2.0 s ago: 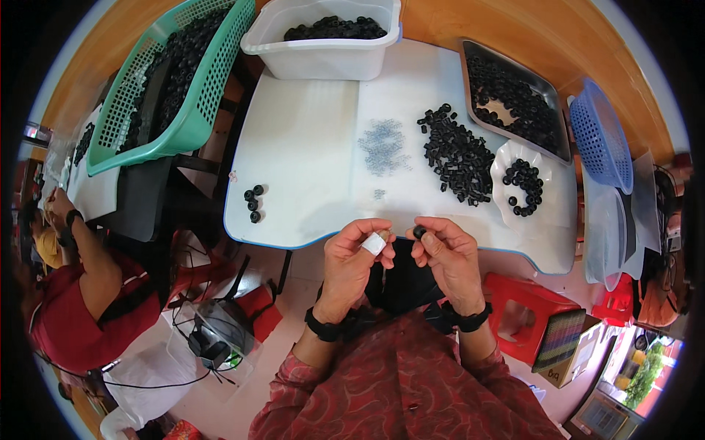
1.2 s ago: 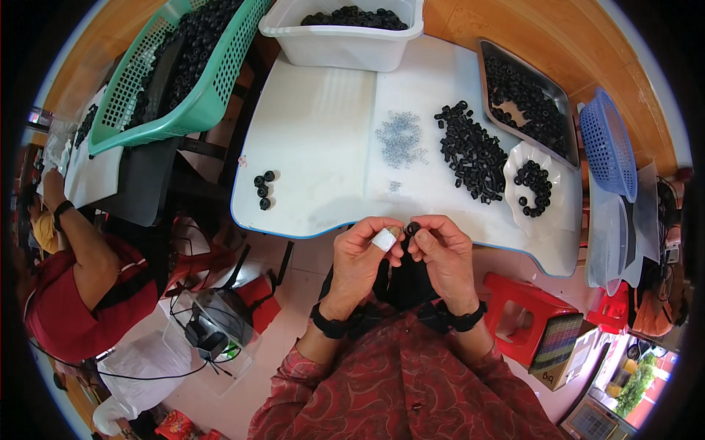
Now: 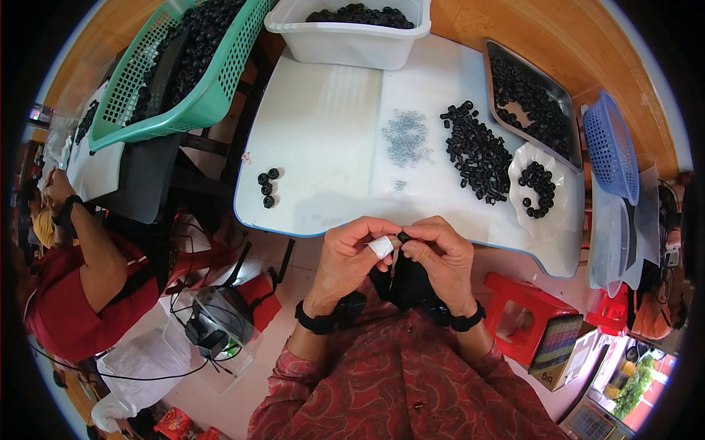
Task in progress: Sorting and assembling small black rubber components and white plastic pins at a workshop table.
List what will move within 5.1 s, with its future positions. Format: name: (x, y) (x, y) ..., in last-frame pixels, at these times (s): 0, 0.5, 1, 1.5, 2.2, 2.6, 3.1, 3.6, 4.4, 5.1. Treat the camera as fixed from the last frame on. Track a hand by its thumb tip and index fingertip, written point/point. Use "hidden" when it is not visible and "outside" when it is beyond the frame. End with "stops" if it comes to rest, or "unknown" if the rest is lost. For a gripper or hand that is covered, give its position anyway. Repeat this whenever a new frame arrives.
small black cylindrical pin: hidden hidden hidden hidden hidden hidden hidden (455, 185) (444, 190) (417, 224)
left hand: (389, 239)/(398, 228) (391, 243)/(393, 229) (394, 234)/(401, 216) (389, 230)/(403, 223) (396, 237)/(403, 223) (400, 235)/(407, 223) (397, 231)/(407, 219) (395, 230)/(408, 217) (389, 229)/(401, 216) (399, 234)/(409, 220)
right hand: (406, 247)/(406, 231) (404, 252)/(402, 237) (403, 243)/(408, 222) (410, 241)/(412, 224) (414, 239)/(412, 237) (416, 239)/(415, 237) (464, 189)/(470, 188) (459, 193)/(462, 190) (447, 196)/(442, 185) (421, 229)/(415, 216)

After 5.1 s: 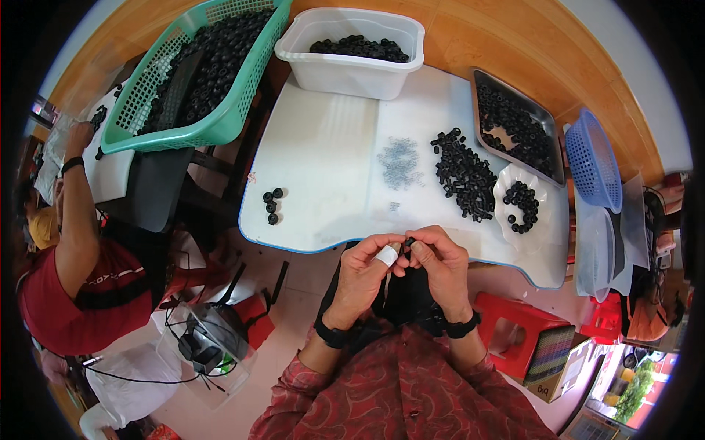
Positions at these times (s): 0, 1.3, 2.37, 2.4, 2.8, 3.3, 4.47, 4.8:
round black cap: (404, 249) (399, 250) (393, 249) stops
small black cylindrical pin: (410, 241) (404, 247) (406, 245) (406, 245) (402, 248) stops
left hand: (394, 250)/(403, 238) (389, 252)/(398, 241) (384, 250)/(398, 239) (383, 250)/(397, 238) (380, 251)/(392, 235) (381, 252)/(390, 238) stops
right hand: (414, 245)/(408, 234) (407, 252)/(401, 239) (408, 250)/(405, 239) (407, 251)/(405, 239) (402, 255)/(401, 242) stops

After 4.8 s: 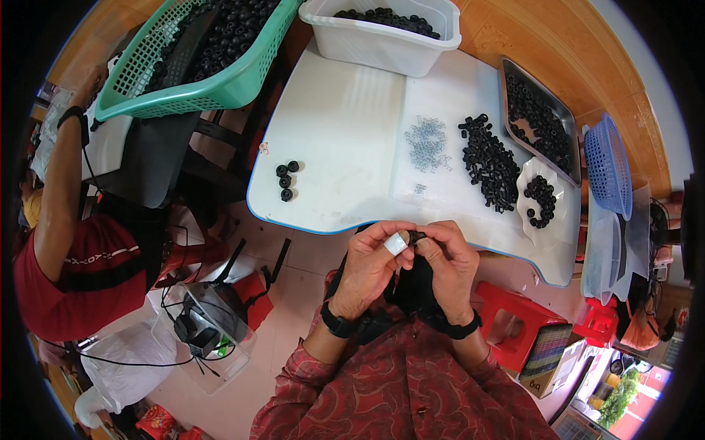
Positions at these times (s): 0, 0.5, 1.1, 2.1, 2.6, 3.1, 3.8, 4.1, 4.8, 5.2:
round black cap: (413, 236) (412, 236) (410, 235) (394, 238) (391, 228) hidden hidden hidden hidden hidden
left hand: (401, 236)/(409, 225) (400, 236)/(410, 225) (400, 236)/(408, 222) (383, 238)/(391, 227) (379, 232)/(389, 221) (372, 217)/(381, 207) (382, 231)/(394, 209) (389, 236)/(392, 216) (386, 237)/(387, 216) (388, 233)/(391, 210)
right hand: (420, 242)/(421, 230) (418, 243)/(419, 230) (418, 242)/(419, 231) (400, 244)/(401, 232) (396, 238)/(398, 230) (382, 219)/(384, 214) (397, 222)/(395, 211) (387, 219)/(376, 201) (378, 210)/(365, 217) (377, 203)/(365, 211)

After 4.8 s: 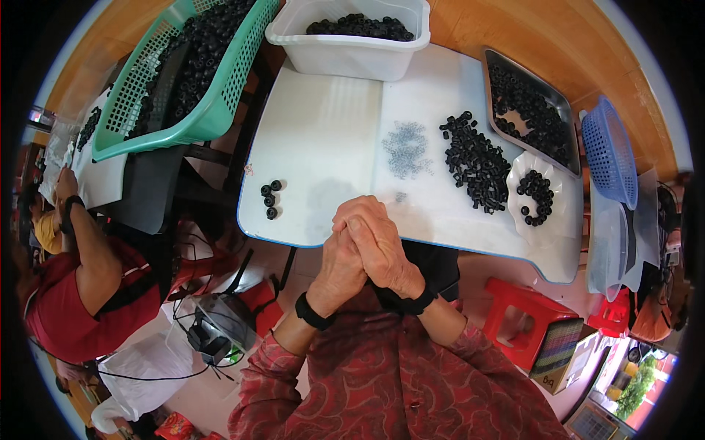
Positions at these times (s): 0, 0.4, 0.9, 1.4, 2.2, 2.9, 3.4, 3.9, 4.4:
round black cap: hidden hidden hidden hidden (388, 239) (402, 247) (413, 251) (421, 261) (423, 235)
thin metal pick tool: hidden hidden hidden (396, 276) (398, 278) (406, 286) (412, 292) (417, 300) (417, 283)
left hand: (374, 246)/(372, 225) (375, 242)/(376, 220) (385, 249)/(389, 232) (371, 230)/(380, 215) (372, 240)/(384, 225) (390, 246)/(399, 234) (395, 241)/(410, 249) (408, 250)/(416, 255) (412, 228)/(421, 226)
right hand: (356, 223)/(345, 230) (355, 217)/(345, 225) (373, 220)/(360, 226) (399, 216)/(390, 209) (399, 243)/(398, 233) (414, 250)/(407, 249) (423, 256)/(418, 247) (430, 265)/(430, 262) (434, 245)/(430, 244)

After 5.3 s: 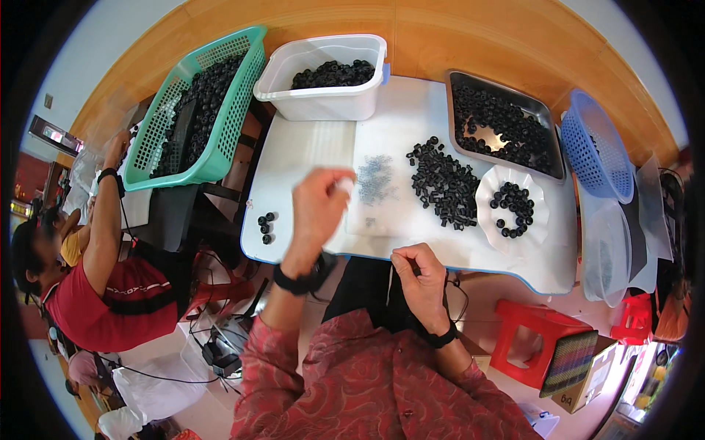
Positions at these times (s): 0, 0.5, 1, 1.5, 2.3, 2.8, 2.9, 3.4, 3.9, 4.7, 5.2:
small metal spring: hidden hidden hidden hidden (377, 226) (386, 224) (386, 223) (390, 227) (390, 229) (396, 225) (383, 230)
left hand: (342, 188)/(351, 173) (361, 237)/(361, 224) (362, 238)/(361, 222) (363, 236)/(370, 216) (365, 230)/(371, 217) (375, 231)/(378, 221) (377, 231)/(379, 222) (381, 232)/(387, 228) (381, 231)/(385, 231) (384, 229)/(390, 231) (374, 224)/(383, 230)
right hand: (397, 256)/(399, 255) (381, 227)/(379, 218) (381, 226)/(383, 220) (383, 228)/(386, 222) (384, 225)/(386, 226) (391, 226)/(393, 224) (392, 226)/(394, 224) (397, 227)/(396, 227) (394, 234)/(394, 231) (402, 226)/(398, 226) (392, 235)/(389, 223)

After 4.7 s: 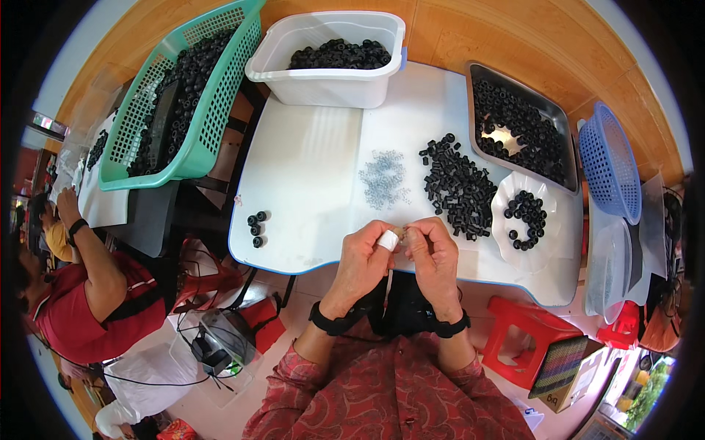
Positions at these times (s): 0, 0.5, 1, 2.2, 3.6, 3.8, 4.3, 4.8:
thin metal pick tool: (389, 285) (390, 287) (393, 301) hidden hidden hidden hidden hidden
small metal spring: (404, 230) (391, 236) (427, 244) (477, 267) (451, 264) (434, 266) (423, 269) (416, 267)
round black cap: hidden hidden hidden hidden (434, 251) (421, 254) (405, 257) (406, 262)
left hand: (391, 233)/(398, 236) (380, 228)/(390, 235) (412, 234)/(416, 231) (485, 228)/(497, 219) (423, 252)/(437, 237) (409, 256)/(424, 238) (395, 263)/(403, 243) (398, 270)/(404, 250)
right hand: (411, 231)/(407, 231) (401, 243)/(399, 230) (433, 249)/(437, 242) (481, 267)/(485, 262) (458, 269)/(461, 262) (439, 269)/(442, 263) (428, 270)/(431, 262) (423, 272)/(425, 265)

